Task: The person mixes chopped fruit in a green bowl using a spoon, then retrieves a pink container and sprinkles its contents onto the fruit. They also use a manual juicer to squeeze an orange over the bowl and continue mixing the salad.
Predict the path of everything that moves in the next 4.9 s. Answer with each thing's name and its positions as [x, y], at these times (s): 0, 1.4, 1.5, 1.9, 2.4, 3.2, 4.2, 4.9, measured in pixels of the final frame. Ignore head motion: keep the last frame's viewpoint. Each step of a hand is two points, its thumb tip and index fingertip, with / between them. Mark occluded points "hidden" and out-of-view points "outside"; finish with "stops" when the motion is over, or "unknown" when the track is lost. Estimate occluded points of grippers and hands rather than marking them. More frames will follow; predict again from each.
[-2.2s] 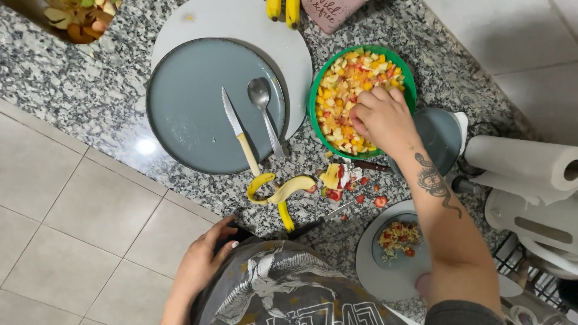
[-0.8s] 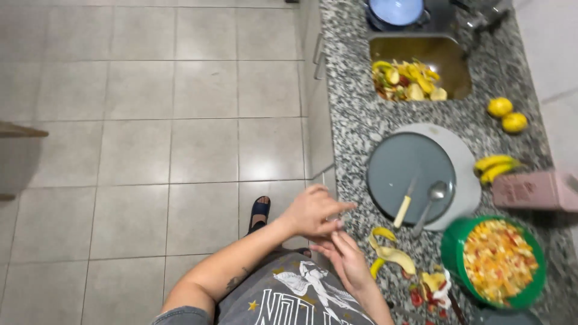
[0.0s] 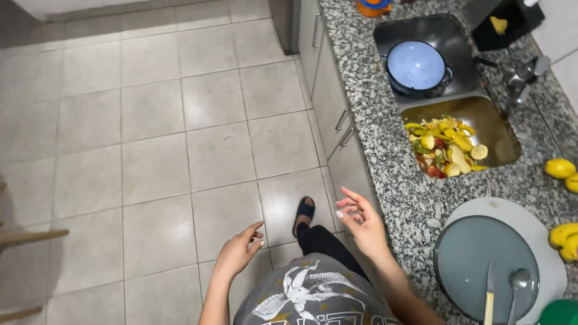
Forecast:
blue and orange manual juicer: [373, 6] outside outside outside outside [375, 234] outside outside
left hand: [261, 242]/[261, 224] outside outside outside outside/[390, 4] [370, 173]/[383, 187] outside outside
right hand: [340, 214]/[343, 190] outside outside [357, 12]/[355, 20] [346, 46]/[347, 53] [323, 267]/[326, 273] outside outside

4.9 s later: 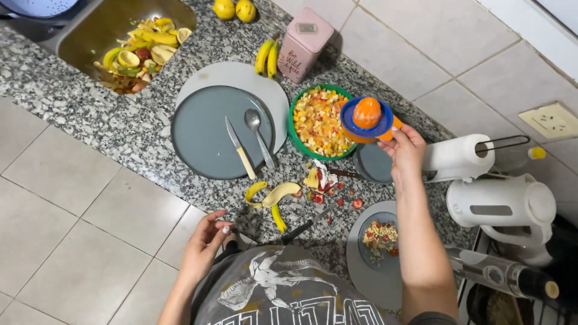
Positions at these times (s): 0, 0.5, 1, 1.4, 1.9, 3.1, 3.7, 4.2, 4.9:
blue and orange manual juicer: [367, 119] [353, 124] [361, 146] [381, 152] [390, 126] [352, 134] [394, 138] [381, 126] [292, 152]
left hand: [225, 229]/[225, 213] [216, 233]/[216, 216] [222, 233]/[222, 216] [227, 229]/[228, 212] [222, 229]/[223, 211] [215, 235]/[215, 218] [223, 232]/[223, 215] [218, 233]/[218, 217] [244, 202]/[234, 176]
right hand: [393, 129]/[396, 127] [382, 131]/[385, 126] [389, 151]/[394, 146] [409, 159]/[413, 153] [419, 133]/[425, 129] [383, 135]/[383, 129] [423, 142]/[427, 138] [412, 130]/[415, 126] [317, 173]/[320, 165]

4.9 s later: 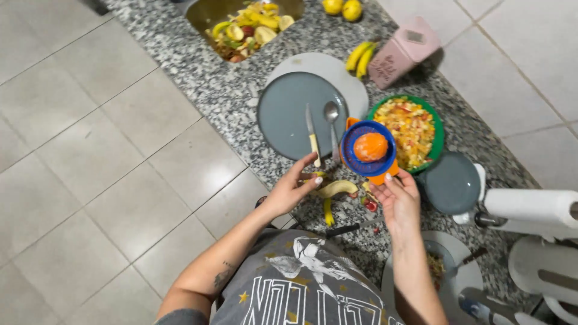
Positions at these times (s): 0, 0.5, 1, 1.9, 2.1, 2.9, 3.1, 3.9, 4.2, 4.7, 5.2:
blue and orange manual juicer: [369, 149] [228, 105] [224, 94] stops
metal spoon: [332, 126] [332, 126] [331, 124] [368, 148] [370, 151] [417, 163] [442, 137] [421, 135] [428, 139] [411, 114] [425, 139]
left hand: [317, 180]/[313, 155] [210, 118]/[198, 106] [197, 108]/[182, 92] [363, 158]/[355, 128] [381, 160]/[372, 123] [345, 167]/[343, 154] [334, 172]/[344, 158] [379, 163]/[374, 123] [368, 164]/[366, 129] [311, 182]/[318, 163] [311, 189]/[321, 171]
right hand: [387, 177]/[392, 170] [241, 128]/[249, 124] [313, 132]/[317, 128] [381, 172]/[382, 165] [382, 174]/[385, 167] [430, 185]/[431, 177] [467, 155]/[461, 147] [427, 151]/[430, 141] [441, 156]/[441, 144] [435, 129]/[426, 118] [444, 158]/[436, 142]

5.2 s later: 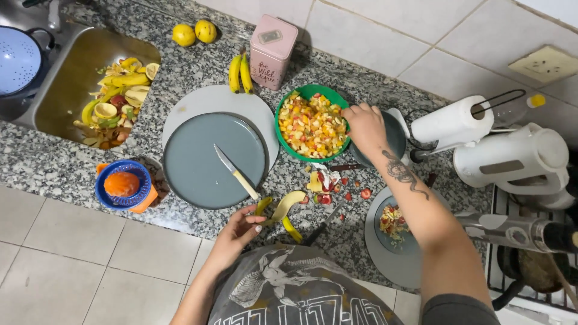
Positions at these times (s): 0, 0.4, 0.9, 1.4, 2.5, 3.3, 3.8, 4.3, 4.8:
metal spoon: [337, 113] [343, 134] [330, 113] [318, 91] [317, 91] [335, 114] [292, 111] [327, 115] [289, 113]
left hand: [257, 231]/[258, 208] [255, 234]/[257, 212] [255, 232]/[257, 211] [254, 236]/[256, 215] [246, 243]/[247, 222] [248, 246]/[250, 225] [236, 251]/[235, 231] [245, 249]/[245, 229] [240, 251]/[240, 231]
right hand: [358, 127]/[344, 117] [372, 142]/[358, 132] [343, 123]/[337, 116] [340, 101]/[330, 90] [345, 101]/[333, 92] [364, 112]/[347, 111] [310, 108]/[295, 110] [350, 111]/[334, 110] [311, 111]/[298, 110]

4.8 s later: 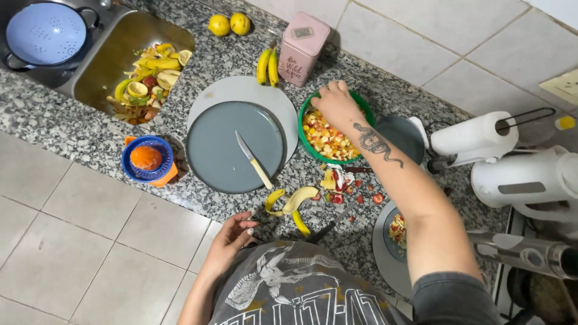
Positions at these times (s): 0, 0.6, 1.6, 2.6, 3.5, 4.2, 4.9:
metal spoon: [312, 107] [344, 116] [335, 121] [349, 133] [349, 127] [363, 123] [357, 111]
left hand: [249, 233]/[251, 215] [254, 234]/[257, 215] [253, 235]/[254, 216] [258, 230]/[260, 212] [303, 127]/[296, 126] [308, 142]/[300, 131] [310, 141]/[296, 133]
right hand: [333, 108]/[321, 106] [372, 116]/[356, 114] [356, 121]/[343, 118] [365, 126]/[357, 131] [368, 147]/[367, 137] [367, 130]/[368, 124] [380, 120]/[375, 116]

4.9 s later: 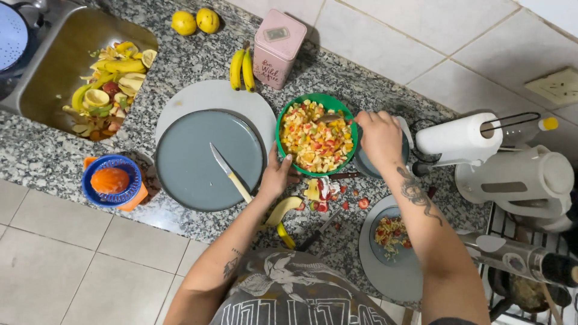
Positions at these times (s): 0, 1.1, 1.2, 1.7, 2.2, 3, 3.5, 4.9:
metal spoon: [339, 117] [338, 107] [345, 118] [336, 133] [347, 135] [333, 139] [348, 138] [342, 143]
left hand: [289, 154]/[275, 143] [286, 154]/[276, 141] [285, 154]/[275, 140] [289, 160]/[275, 147] [292, 156]/[279, 145] [292, 162]/[278, 144] [286, 156]/[275, 145] [278, 146]/[276, 134]
right hand: [363, 127]/[358, 123] [355, 119]/[352, 118] [355, 129]/[354, 127] [339, 137]/[340, 133] [359, 138]/[353, 134] [339, 141]/[340, 140] [357, 142]/[352, 139] [349, 147]/[349, 144]

